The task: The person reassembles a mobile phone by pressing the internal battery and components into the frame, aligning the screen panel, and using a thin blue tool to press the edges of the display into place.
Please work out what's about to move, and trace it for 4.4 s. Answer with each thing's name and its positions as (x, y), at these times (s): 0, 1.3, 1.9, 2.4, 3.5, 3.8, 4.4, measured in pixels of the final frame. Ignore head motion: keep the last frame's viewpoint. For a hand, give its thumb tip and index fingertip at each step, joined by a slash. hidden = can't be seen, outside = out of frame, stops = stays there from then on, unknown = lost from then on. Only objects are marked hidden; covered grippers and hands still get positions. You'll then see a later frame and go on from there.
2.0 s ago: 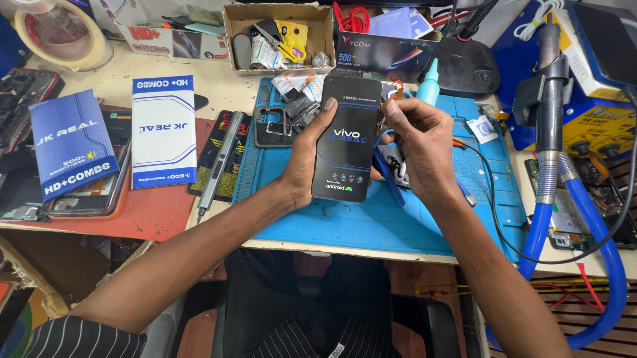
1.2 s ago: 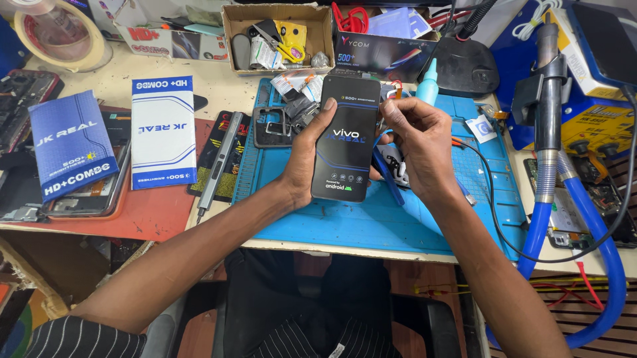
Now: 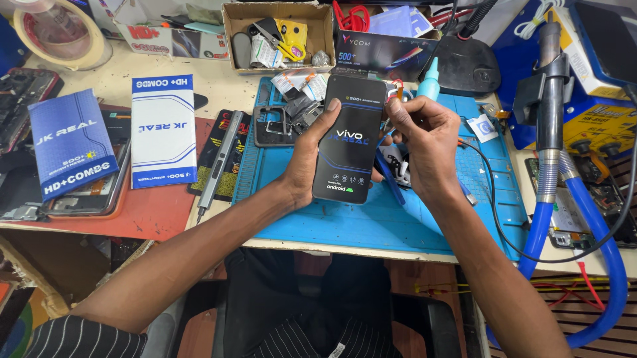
right hand: (392, 104)/(388, 115) (393, 104)/(388, 116) (392, 107)/(390, 118) (397, 104)/(396, 120) (392, 106)/(388, 102) stops

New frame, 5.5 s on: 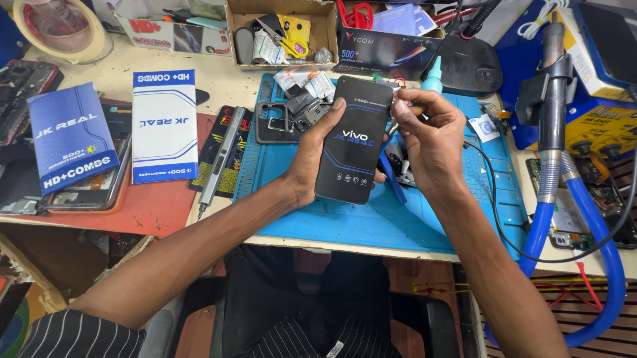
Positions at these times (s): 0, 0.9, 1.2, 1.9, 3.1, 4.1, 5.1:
left hand: (336, 99)/(380, 117) (330, 94)/(378, 111) (330, 92)/(379, 113) (323, 92)/(381, 110) (327, 91)/(381, 109) (324, 91)/(376, 112) (322, 92)/(370, 110)
right hand: (397, 106)/(399, 96) (398, 105)/(386, 108) (402, 101)/(391, 106) (410, 110)/(418, 118) (411, 99)/(410, 120) (414, 100)/(412, 118) (415, 93)/(388, 104)

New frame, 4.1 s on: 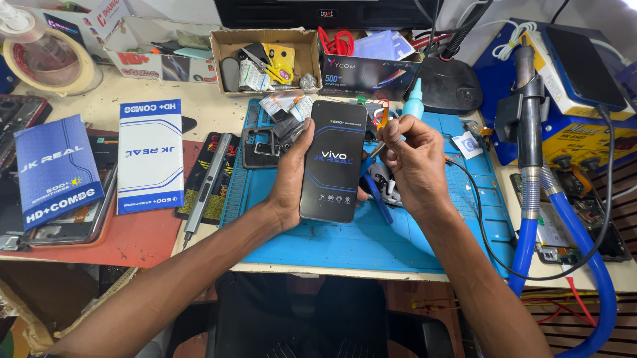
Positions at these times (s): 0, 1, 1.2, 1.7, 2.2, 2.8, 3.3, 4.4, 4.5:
right hand: (391, 125)/(391, 141) (390, 119)/(367, 129) (400, 117)/(365, 129) (412, 114)/(363, 128) (402, 125)/(371, 95) (408, 136)/(356, 109) (427, 133)/(363, 120) (419, 130)/(357, 122) (416, 131)/(355, 122)

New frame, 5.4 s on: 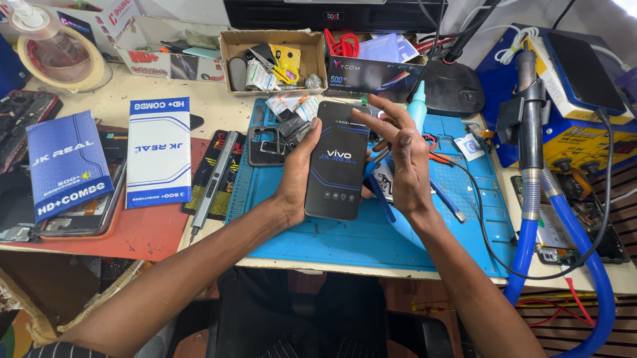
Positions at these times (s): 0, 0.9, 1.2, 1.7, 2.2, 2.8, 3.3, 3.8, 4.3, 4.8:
black Vivo smartphone: (337, 159) (333, 157) (334, 156) (332, 157) (335, 160) (332, 158) (329, 155) (320, 148) (312, 144) (305, 141)
blue pen-shaped tool with metal ends: (372, 150) (372, 150) (372, 150) (372, 150) hidden hidden hidden (401, 147) (383, 148) (378, 141)
left hand: (313, 120)/(357, 134) (307, 120)/(350, 130) (308, 121)/(352, 132) (307, 121)/(352, 132) (308, 122)/(351, 132) (306, 123)/(353, 137) (303, 121)/(352, 132) (292, 115)/(344, 132) (286, 112)/(332, 119) (277, 112)/(323, 117)
right hand: (408, 135)/(356, 117) (410, 133)/(359, 118) (408, 130)/(359, 120) (384, 141)/(357, 121) (370, 151)/(352, 134) (357, 148)/(353, 113) (361, 140)/(369, 105) (413, 113)/(403, 124) (398, 115)/(395, 118) (378, 126)/(382, 123)

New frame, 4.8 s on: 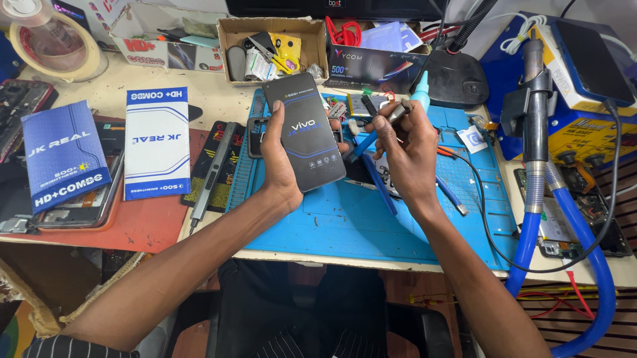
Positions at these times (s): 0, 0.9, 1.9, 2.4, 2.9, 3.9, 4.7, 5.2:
black Vivo smartphone: (304, 132) (305, 133) (310, 132) (311, 130) (318, 131) (315, 134) (316, 134) (322, 132)
blue pen-shaped tool with metal ends: (378, 132) (374, 129) (368, 132) (387, 125) stops
left hand: (274, 102)/(322, 108) (278, 104)/(325, 111) (283, 101)/(330, 112) (293, 101)/(333, 112) (352, 150)/(343, 118) (352, 151)/(341, 118) (349, 155)/(342, 125) (346, 159)/(346, 124)
right hand: (378, 117)/(382, 114) (368, 122)/(372, 119) (371, 131)/(367, 126) (403, 107)/(385, 116) (402, 106)/(384, 117) (403, 106)/(387, 115) (391, 110)/(384, 110) (391, 111)/(383, 112)

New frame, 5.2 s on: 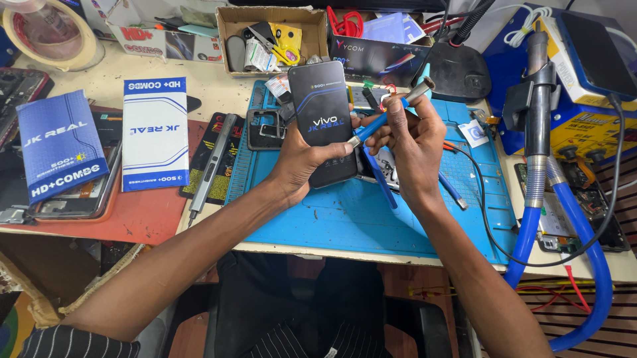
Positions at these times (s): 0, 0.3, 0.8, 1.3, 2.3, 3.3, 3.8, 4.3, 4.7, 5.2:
black Vivo smartphone: (323, 123) (321, 125) (332, 138) stops
blue pen-shaped tool with metal ends: (387, 116) (396, 110) (373, 123) (369, 123) (383, 116) (393, 115) (391, 113) (389, 111) (402, 109) (408, 105)
left hand: (348, 151)/(348, 115) (339, 146)/(347, 116) (308, 98)/(355, 125) stops
right hand: (395, 102)/(387, 103) (405, 95)/(395, 99) (361, 124)/(371, 115) (357, 126)/(368, 114) (367, 117)/(381, 105) (378, 121)/(397, 108) (376, 118)/(406, 97) (374, 117)/(402, 91) (386, 110)/(415, 88) (392, 104)/(417, 89)

